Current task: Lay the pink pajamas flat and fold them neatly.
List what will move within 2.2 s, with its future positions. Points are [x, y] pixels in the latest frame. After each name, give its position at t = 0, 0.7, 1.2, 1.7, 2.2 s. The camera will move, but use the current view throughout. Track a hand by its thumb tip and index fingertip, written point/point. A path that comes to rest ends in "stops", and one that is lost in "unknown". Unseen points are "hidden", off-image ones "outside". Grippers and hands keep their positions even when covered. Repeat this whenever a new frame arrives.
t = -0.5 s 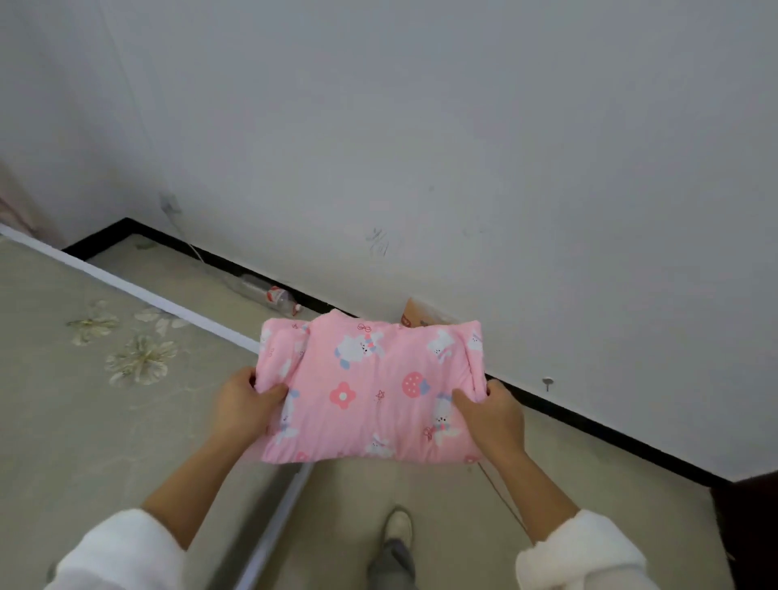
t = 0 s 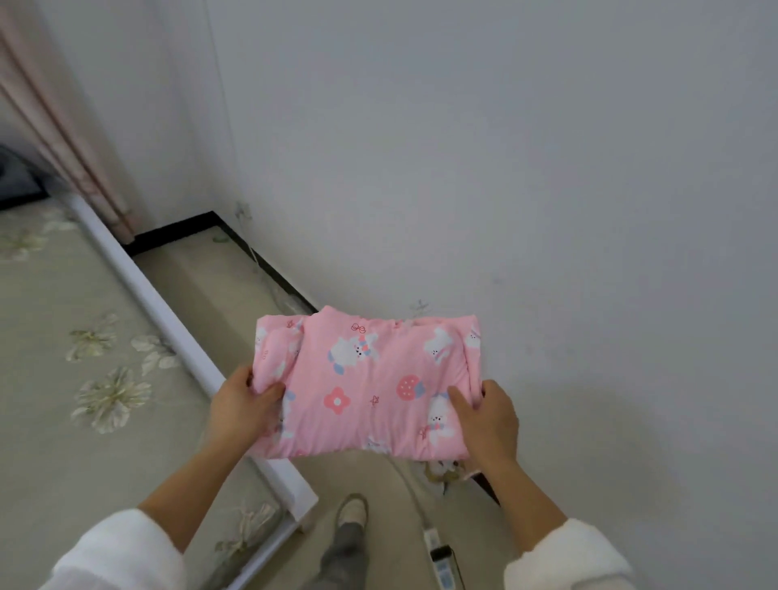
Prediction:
folded pink pajamas: [367, 386] [281, 222] [193, 149] [57, 110] outside
left hand: [280, 382]/[266, 384] [223, 235]/[213, 242] [140, 166]/[129, 171] outside outside
right hand: [450, 387]/[473, 407] [336, 202]/[352, 206] [237, 133]/[251, 135] [115, 100]/[125, 104] outside

